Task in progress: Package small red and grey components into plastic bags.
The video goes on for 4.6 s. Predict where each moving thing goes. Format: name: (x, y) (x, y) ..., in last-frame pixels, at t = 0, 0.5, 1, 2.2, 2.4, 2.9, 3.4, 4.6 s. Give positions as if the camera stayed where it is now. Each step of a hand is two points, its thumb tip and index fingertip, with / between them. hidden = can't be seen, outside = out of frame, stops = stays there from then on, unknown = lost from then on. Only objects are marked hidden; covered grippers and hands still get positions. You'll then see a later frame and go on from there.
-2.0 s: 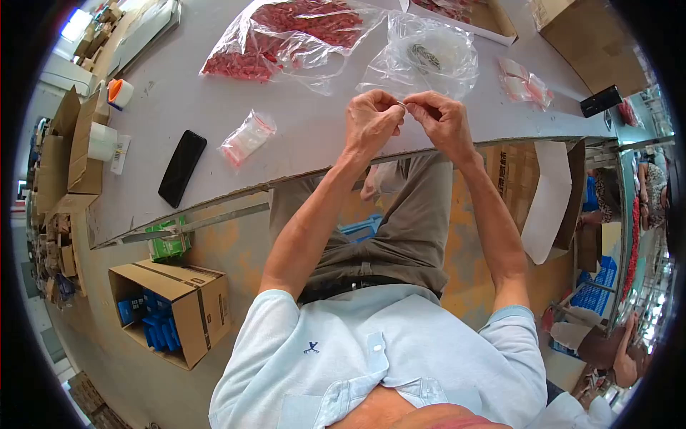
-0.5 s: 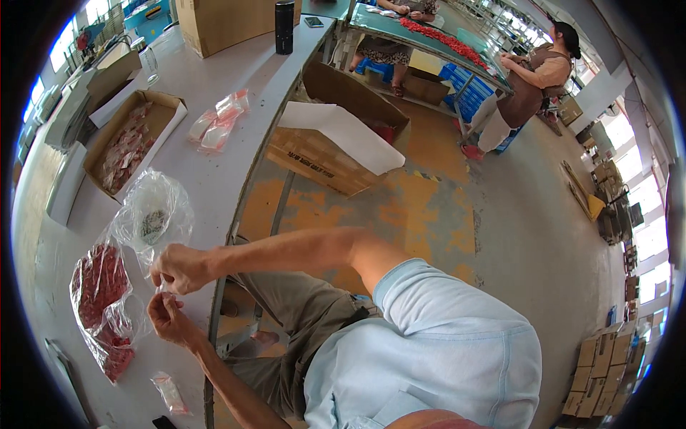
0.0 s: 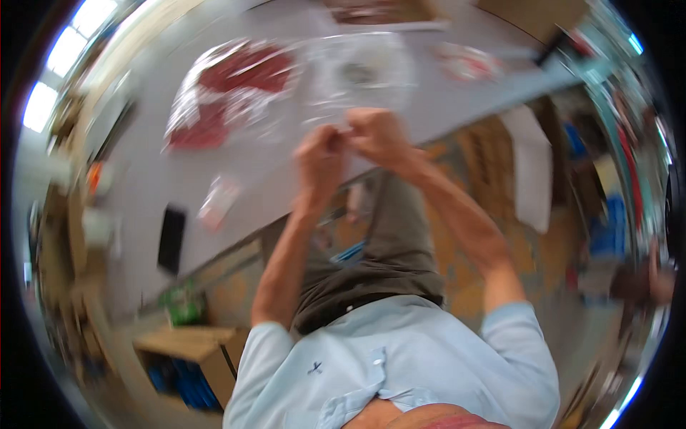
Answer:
small clear zip bag: (345, 131) (301, 146) (305, 140) (287, 126) (285, 123) (290, 154) (279, 159) hidden
left hand: (335, 136)/(336, 135) (295, 150)/(295, 146) (297, 144)/(297, 141) (281, 139)/(278, 139) (285, 142)/(282, 142) (278, 151)/(278, 148) (272, 164)/(270, 160) (274, 154)/(271, 153)
right hand: (343, 133)/(360, 130) (315, 104)/(312, 105) (254, 99)/(245, 97) (296, 115)/(293, 110) (295, 117)/(291, 111) (286, 143)/(286, 141) (275, 121)/(269, 120) (281, 138)/(289, 136)

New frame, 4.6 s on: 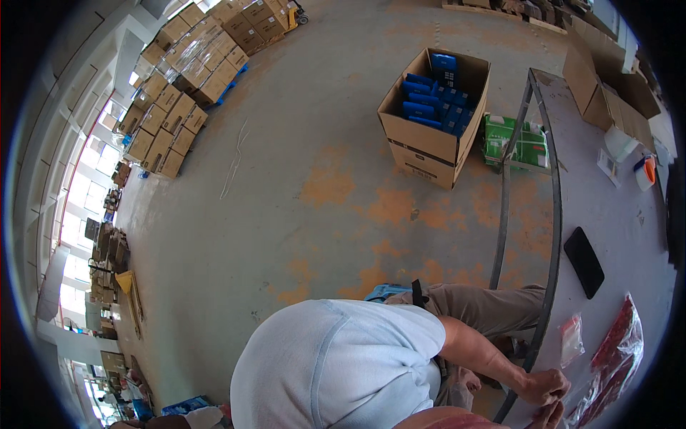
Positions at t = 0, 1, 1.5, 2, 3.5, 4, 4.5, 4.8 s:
small clear zip bag: hidden hidden (540, 421) outside (509, 426) outside outside outside
left hand: (553, 399)/(555, 398) (546, 405)/(548, 401) (539, 416)/(542, 407) (530, 417)/(532, 412) (519, 424)/(520, 425) outside outside outside
right hand: (555, 401)/(550, 403) (550, 408)/(552, 405) (546, 414)/(545, 417) unknown

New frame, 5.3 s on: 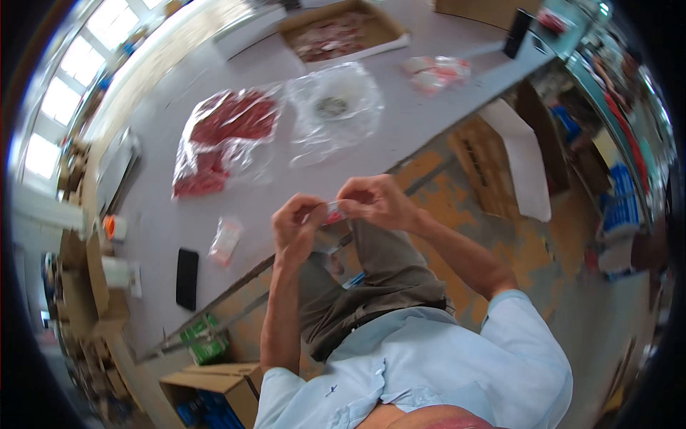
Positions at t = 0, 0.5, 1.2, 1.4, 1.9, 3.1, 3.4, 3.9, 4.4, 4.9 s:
small clear zip bag: hidden hidden hidden hidden (239, 227) (269, 195) (292, 192) (302, 194) (290, 193) (295, 200)
left hand: (322, 208)/(321, 205) (322, 210)/(321, 204) (271, 234)/(264, 232) (240, 260)/(236, 259) (234, 247)/(228, 244) (267, 191)/(262, 189) (281, 185)/(278, 181) (293, 197)/(290, 192) (291, 200)/(289, 203) (296, 200)/(292, 205)
right hand: (343, 203)/(340, 203) (340, 206)/(338, 206) (306, 166)/(303, 166) (271, 207)/(267, 207) (241, 222)/(246, 215) (271, 191)/(272, 175) (285, 177)/(284, 177) (294, 186)/(293, 184) (304, 178)/(304, 173) (293, 194)/(296, 197)

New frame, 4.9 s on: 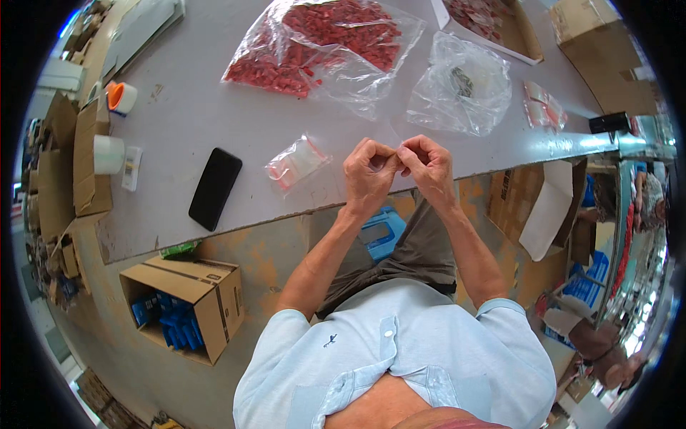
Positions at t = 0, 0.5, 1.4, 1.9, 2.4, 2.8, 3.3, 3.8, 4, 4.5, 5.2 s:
small clear zip bag: (398, 153) (400, 155) (395, 143) (389, 144) (394, 142) (393, 141) (393, 138) (398, 143) (398, 138) (396, 137) (409, 148)
left hand: (398, 154)/(392, 156) (397, 154)/(396, 150) (390, 145)/(388, 143) (386, 143)/(384, 144) (392, 143)/(387, 140) (391, 148)/(389, 146) (384, 141)/(383, 142) (392, 146)/(388, 141) (385, 142)/(381, 140) (382, 143)/(381, 138) (402, 150)/(401, 145)
right hand: (401, 147)/(399, 150) (406, 149)/(404, 150) (397, 139)/(394, 141) (394, 137)/(392, 140) (401, 137)/(396, 139) (401, 147)/(398, 142) (399, 139)/(398, 141) (404, 142)/(401, 145) (406, 147)/(405, 146) (400, 152)/(401, 150) (428, 140)/(428, 138)

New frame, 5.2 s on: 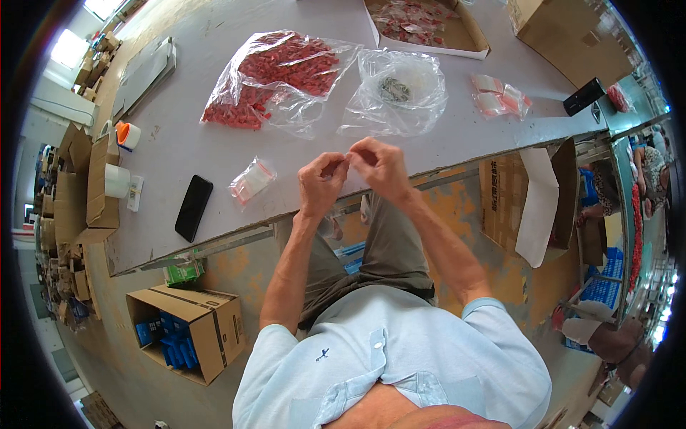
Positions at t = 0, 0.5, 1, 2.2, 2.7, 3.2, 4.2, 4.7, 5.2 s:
small clear zip bag: (347, 159) (349, 151) (353, 152) (345, 148) (345, 147) (338, 148) (338, 153) (342, 154) (344, 153)
left hand: (344, 162)/(343, 158) (340, 156)/(339, 153) (341, 157)/(340, 155) (334, 153)/(334, 151) stops
right hand: (360, 147)/(361, 146) (383, 134)/(383, 118) (393, 104)/(394, 88) (404, 80)/(401, 82) (404, 79)/(401, 79) (397, 81)/(393, 82) (341, 151)/(342, 146) (344, 153)/(346, 147) (398, 91)/(401, 87)

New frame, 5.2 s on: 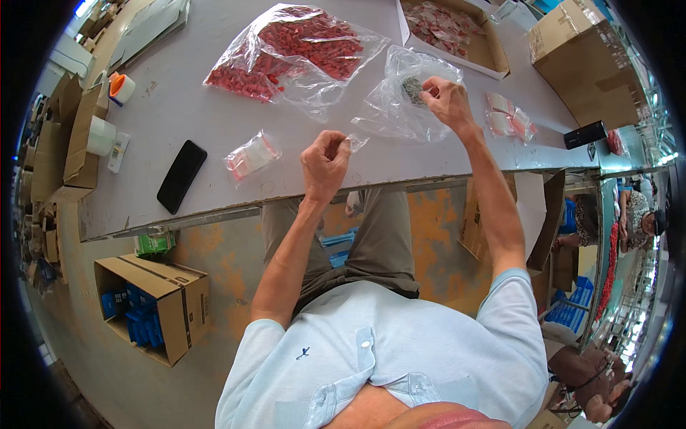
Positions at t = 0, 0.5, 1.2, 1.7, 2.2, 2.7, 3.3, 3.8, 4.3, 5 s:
small clear zip bag: (357, 143) (358, 141) (352, 140) (356, 139) (356, 142) (330, 127) (341, 134) (349, 134) stops
left hand: (345, 142)/(345, 141) (346, 140)/(346, 140) (347, 137)/(346, 137) (347, 140)/(347, 139) (349, 141)/(348, 139) (312, 127)/(315, 127) (334, 134)/(336, 134) (337, 133)/(339, 133) stops
right hand: (421, 92)/(424, 89) (424, 96)/(422, 93) (359, 142)/(358, 136) (360, 142)/(362, 128) (359, 138)/(359, 136) (377, 77)/(371, 75) (321, 69)/(321, 54) (321, 66)/(313, 58) (317, 59)/(310, 47) (299, 86)/(304, 81)

